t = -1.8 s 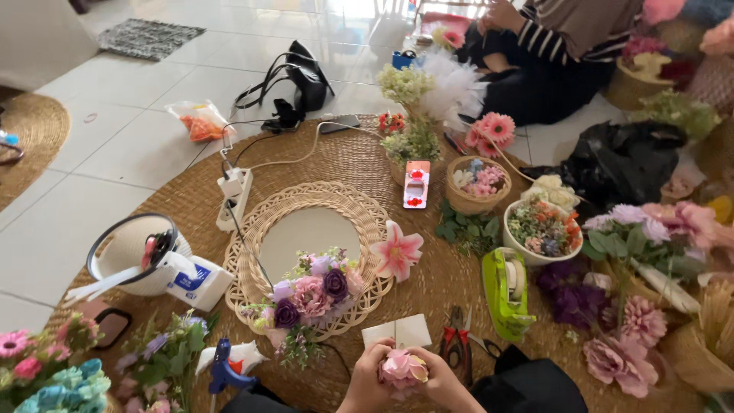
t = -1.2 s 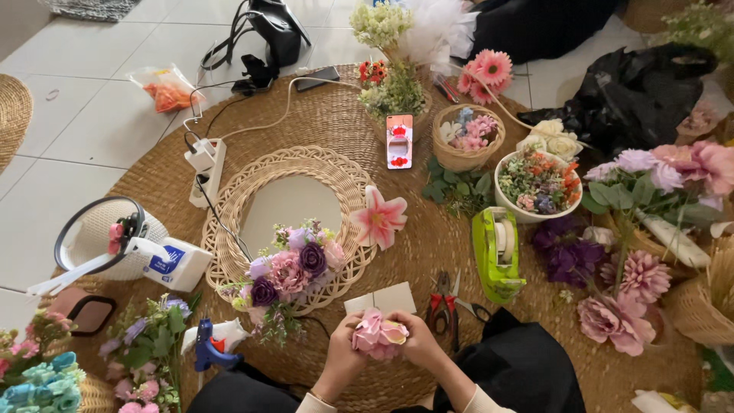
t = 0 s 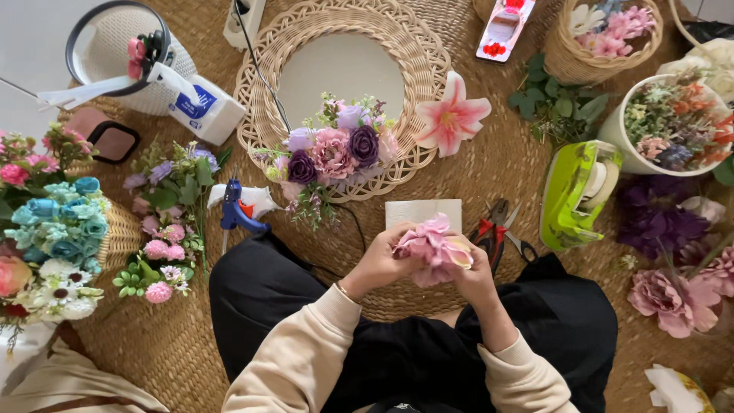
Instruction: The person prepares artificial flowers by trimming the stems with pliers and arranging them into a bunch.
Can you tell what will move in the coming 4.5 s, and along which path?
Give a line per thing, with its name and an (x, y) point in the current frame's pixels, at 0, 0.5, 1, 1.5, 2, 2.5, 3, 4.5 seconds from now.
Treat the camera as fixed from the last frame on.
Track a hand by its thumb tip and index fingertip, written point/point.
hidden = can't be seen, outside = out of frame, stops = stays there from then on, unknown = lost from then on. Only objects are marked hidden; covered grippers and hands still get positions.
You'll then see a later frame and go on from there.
pink artificial flower with green stem: (434, 250) (444, 244) (435, 280) (429, 292) (443, 291) (450, 291) (447, 294) (457, 287)
left hand: (430, 265)/(427, 247) (447, 250)/(442, 235) (415, 275)/(433, 259) (430, 277)/(452, 262) (425, 287)/(431, 284) (432, 299)/(437, 296) (443, 300)/(448, 279) unknown
right hand: (432, 268)/(439, 251) (447, 265)/(449, 250) (449, 302)/(450, 289) (435, 311)/(437, 300) unknown

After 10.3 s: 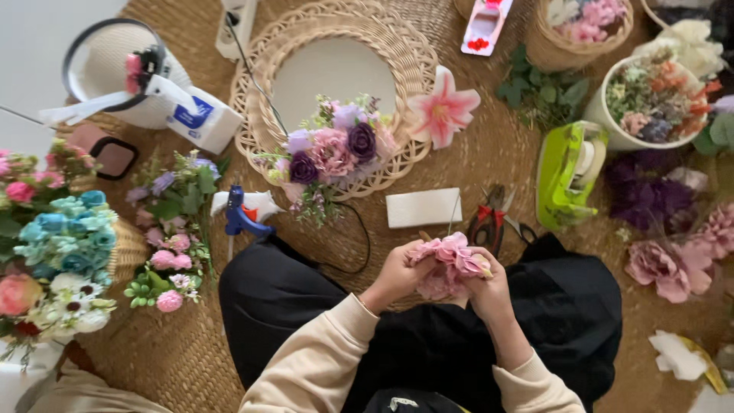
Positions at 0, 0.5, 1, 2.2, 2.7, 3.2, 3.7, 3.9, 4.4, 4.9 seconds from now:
pink artificial flower with green stem: (448, 265) (420, 297) (419, 259) (406, 304) (401, 297) (401, 295) (399, 308) (401, 313) (407, 321) (420, 343)
red and black pliers: (490, 217) (490, 217) (490, 217) (455, 287) (456, 290) (456, 290) (444, 288) (458, 281) (448, 294) (462, 298)
left hand: (442, 265)/(437, 265) (428, 266)/(433, 253) (420, 256)/(423, 251) (414, 276)/(440, 267) (413, 272)/(423, 263) (406, 272)/(424, 261) (408, 285)/(419, 278) (410, 290)/(418, 281) (419, 294)/(418, 286) (423, 326)/(444, 299)
right hand: (455, 280)/(467, 260) (424, 312)/(424, 296) (478, 237)/(502, 223) (466, 329)/(456, 288) (470, 335)/(454, 295) (470, 335)/(453, 291) (454, 330)/(445, 284) (455, 319)/(451, 280) (449, 333)/(447, 284) (455, 335)/(464, 286)

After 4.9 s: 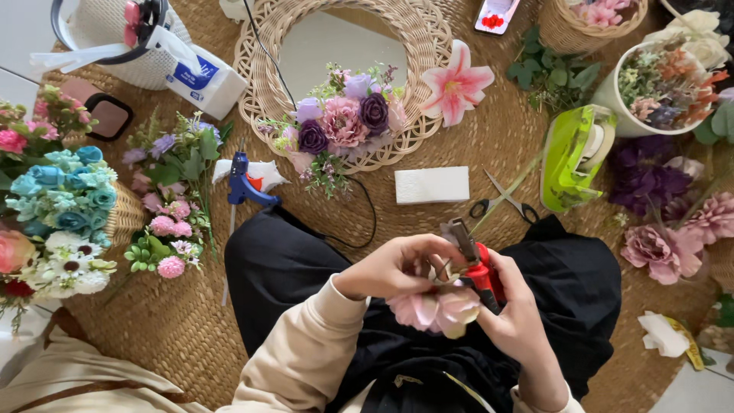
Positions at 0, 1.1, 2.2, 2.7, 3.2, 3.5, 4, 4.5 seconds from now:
pink artificial flower with green stem: (436, 307) (393, 330) stops
red and black pliers: (477, 266) (435, 314) (428, 323) stops
left hand: (439, 292)/(461, 265) (408, 389)/(394, 348) (396, 349)/(398, 342) (393, 354)/(398, 343) stops
right hand: (468, 302)/(478, 256) (446, 349)/(435, 313) (437, 356)/(424, 320) (440, 358)/(424, 320) (438, 356)/(425, 319) stops

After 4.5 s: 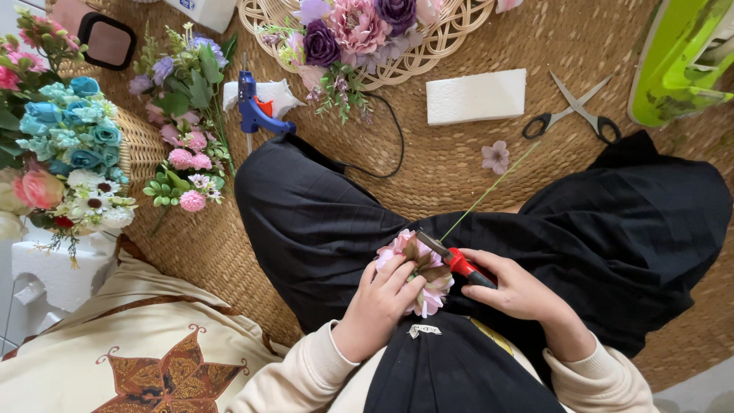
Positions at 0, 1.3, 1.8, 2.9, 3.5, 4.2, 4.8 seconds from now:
pink artificial flower with green stem: (417, 272) (418, 275) (419, 264) (419, 265) (419, 266) (411, 239) (414, 228)
red and black pliers: (456, 263) (451, 266) (453, 261) (458, 265) (474, 257) stops
left hand: (413, 300)/(423, 285) (413, 301)/(425, 285) (419, 286)/(425, 280) (422, 282)/(423, 284) (421, 287)/(410, 246) (410, 252)/(398, 219) (410, 243)/(397, 214)
right hand: (464, 297)/(454, 258) (460, 299)/(450, 262) (462, 297)/(447, 264) (475, 299)/(448, 265) (482, 284)/(463, 249) (473, 273)/(487, 235) (470, 275)/(485, 238)

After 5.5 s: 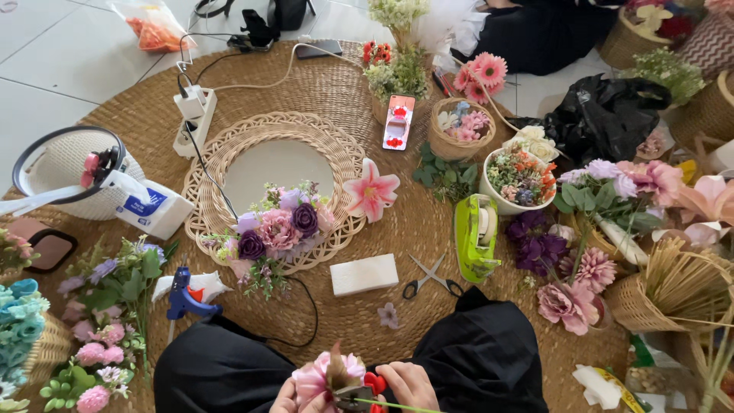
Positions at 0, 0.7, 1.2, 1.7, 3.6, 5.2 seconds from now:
red and black pliers: (372, 392) (370, 386) (370, 389) (368, 389) (385, 370) hidden
left hand: (329, 401)/(319, 374) (334, 395)/(306, 371) (336, 397)/(307, 357) (327, 381)/(308, 362) (311, 399)/(292, 364) (333, 263)/(343, 266)
right hand: (378, 399)/(381, 375) (376, 402)/(380, 372) (375, 406)/(378, 376) (374, 409)/(376, 376) (391, 376)/(386, 362) unknown

